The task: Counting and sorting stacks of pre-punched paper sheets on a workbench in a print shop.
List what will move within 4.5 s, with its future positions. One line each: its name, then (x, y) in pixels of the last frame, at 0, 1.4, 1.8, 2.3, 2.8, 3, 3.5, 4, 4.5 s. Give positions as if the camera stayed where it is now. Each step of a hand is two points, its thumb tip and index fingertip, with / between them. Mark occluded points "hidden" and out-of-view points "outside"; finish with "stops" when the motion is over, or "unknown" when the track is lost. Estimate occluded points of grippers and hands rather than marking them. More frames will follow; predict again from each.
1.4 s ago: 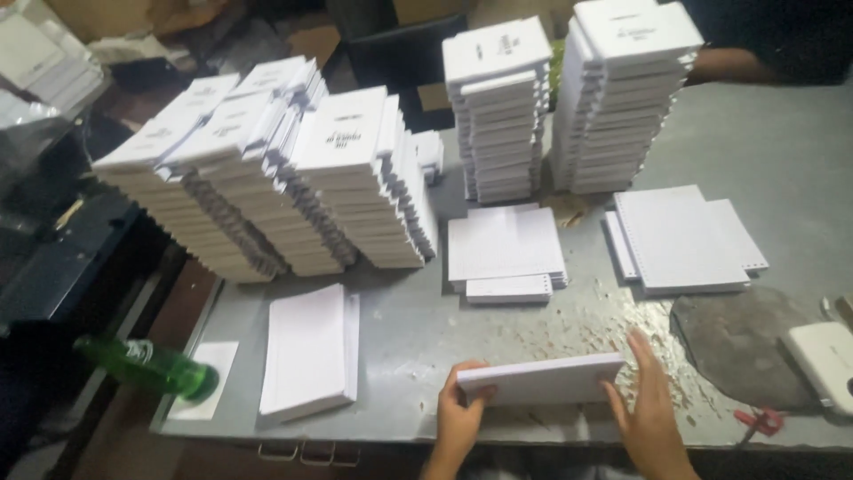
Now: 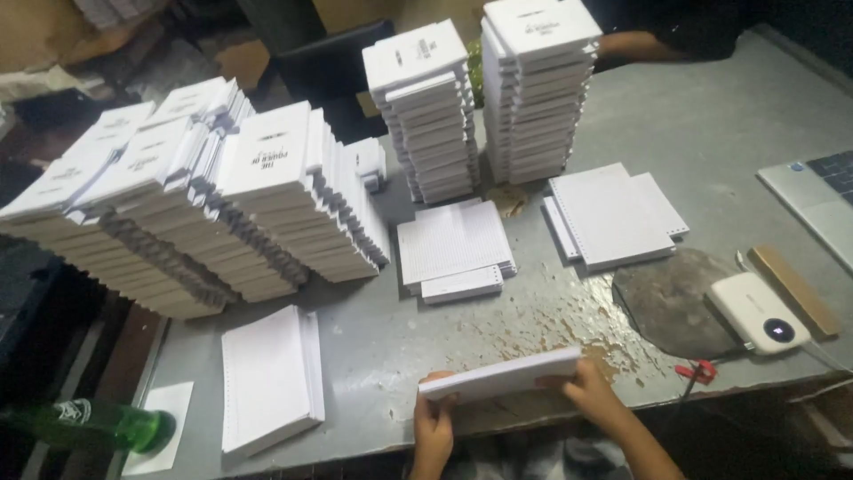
stack of punched lined sheets: (500, 376) (501, 370) (521, 331) (598, 197) (613, 208) stops
left hand: (450, 395)/(450, 382) (451, 403)/(450, 387) (467, 365)/(466, 351) (554, 226)/(542, 223) (573, 231)/(552, 226) (574, 231)/(557, 228) (572, 231)/(565, 229) (568, 232)/(557, 228) (569, 233)/(564, 232)
right hand: (554, 388)/(544, 371) (548, 388)/(546, 352) (616, 344)/(598, 340) (586, 366)/(577, 360) stops

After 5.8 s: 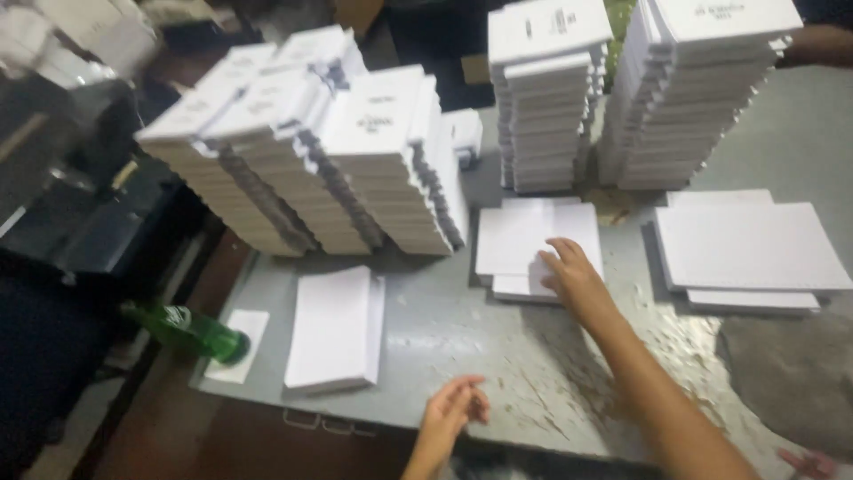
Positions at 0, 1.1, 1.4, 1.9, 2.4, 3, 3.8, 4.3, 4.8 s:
stack of punched lined sheets: (536, 240) (478, 369) (477, 372) (477, 371) (472, 376) (494, 397) (488, 386) stops
left hand: (471, 391)/(485, 383) (443, 374)/(441, 355) (440, 371)/(438, 352) (440, 370)/(438, 350) (432, 360)/(454, 356) (456, 374)/(455, 359) (450, 371)/(453, 359) (441, 366)/(446, 352) (440, 364)/(446, 354)
right hand: (545, 277)/(541, 257) (474, 376)/(473, 374) (555, 273)/(586, 276) (558, 274)/(576, 272) (501, 331)/(489, 336) (436, 345)/(430, 344) (557, 277)/(537, 256) (543, 266)/(543, 241) (514, 326)/(507, 328)

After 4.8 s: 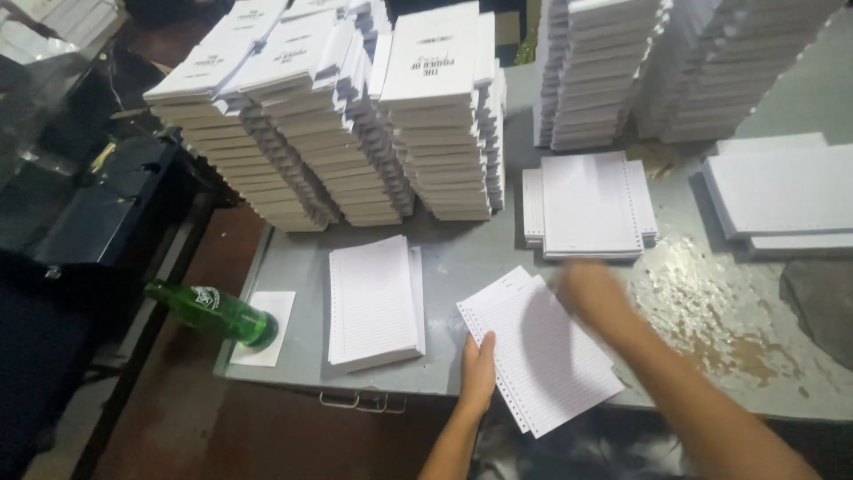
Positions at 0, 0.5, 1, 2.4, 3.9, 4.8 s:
stack of punched lined sheets: (541, 352) (540, 354) (559, 364) (573, 361) (618, 352) (649, 352)
left hand: (489, 334)/(492, 324) (489, 337)/(492, 327) (467, 327)/(490, 316) (495, 340)/(519, 328) (572, 355)/(560, 331) (585, 338)/(582, 337)
right hand: (569, 289)/(561, 292) (612, 234)/(632, 236) (536, 300)/(525, 305) (565, 379)/(556, 347) (680, 369)/(672, 335) (700, 351)/(749, 307)

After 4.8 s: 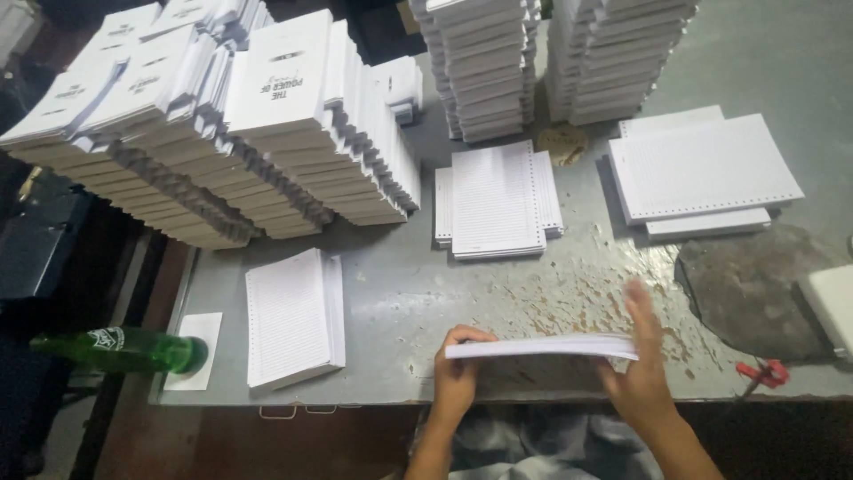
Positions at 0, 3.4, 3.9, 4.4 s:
stack of punched lined sheets: (541, 355) (513, 369) (519, 349) (533, 337)
left hand: (482, 345)/(484, 342) (479, 376)/(482, 355) (478, 369)/(465, 353) (463, 368)/(455, 348)

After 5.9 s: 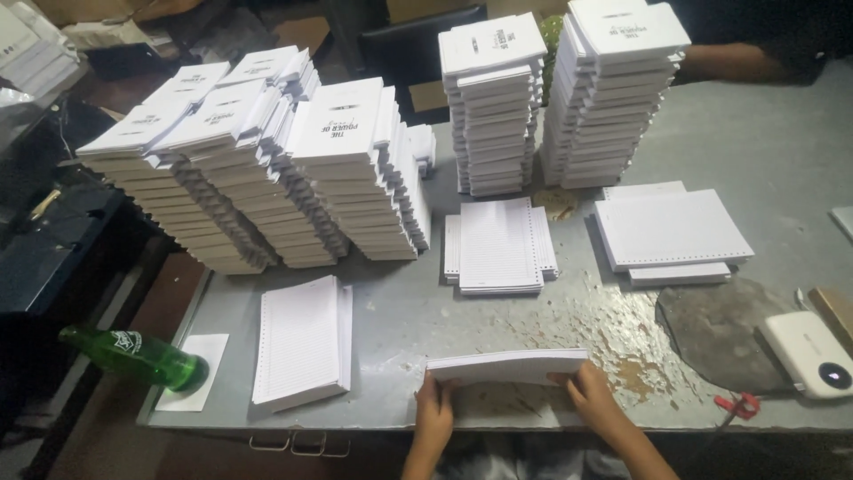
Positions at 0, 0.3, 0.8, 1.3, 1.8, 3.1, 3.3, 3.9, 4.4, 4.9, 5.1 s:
stack of punched lined sheets: (507, 367) (503, 368) (540, 404) (680, 228) (661, 225) stops
stack of punched lined sheets: (498, 243) (498, 243) (498, 243) (498, 243) (498, 243) (498, 243) (498, 243) (498, 243) (494, 244) (481, 263) (462, 362)
left hand: (448, 382)/(452, 376) (450, 384)/(444, 370) (474, 406)/(480, 388) (449, 367)/(456, 359) (445, 368)/(453, 361) (453, 368)/(461, 363) (453, 367)/(462, 361) (454, 370)/(463, 365) (454, 370)/(462, 366) (439, 369)/(443, 356) (470, 390)/(408, 355)
right hand: (561, 378)/(554, 367) (555, 383)/(553, 363) (607, 429)/(587, 405) (675, 281)/(686, 274) (665, 258)/(670, 264) (519, 283)/(536, 281) (519, 281)/(538, 275) (514, 281)/(540, 279) (520, 280)/(534, 282) (528, 288)/(528, 279) (512, 334)/(505, 330)

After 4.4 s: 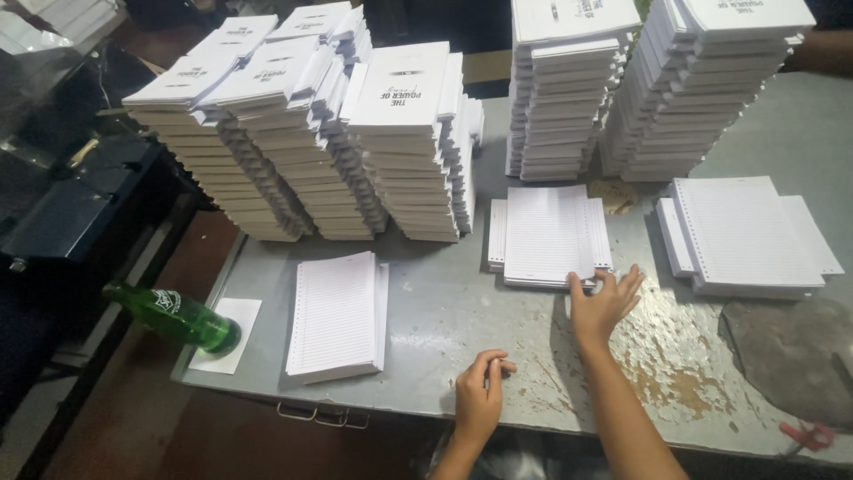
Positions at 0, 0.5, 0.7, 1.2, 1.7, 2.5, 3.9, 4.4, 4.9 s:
stack of punched lined sheets: (546, 233) (539, 253) (517, 358) (492, 361) (497, 360) (499, 355) (496, 358) (507, 367) (503, 365)
left hand: (497, 362)/(505, 358) (482, 360)/(488, 346) (519, 387)/(460, 344) (467, 363)/(467, 351) (464, 354)/(475, 351) (461, 352)/(470, 355) (460, 350)/(467, 349) (440, 341)/(472, 347) (466, 354)/(469, 346)
right hand: (571, 274)/(586, 278) (588, 284)/(587, 275) (572, 333)/(564, 328) (551, 264)/(552, 244) (574, 263)/(551, 238) (483, 371)/(479, 335) (593, 246)/(602, 241) (476, 323)/(472, 327) (542, 266)/(545, 232)

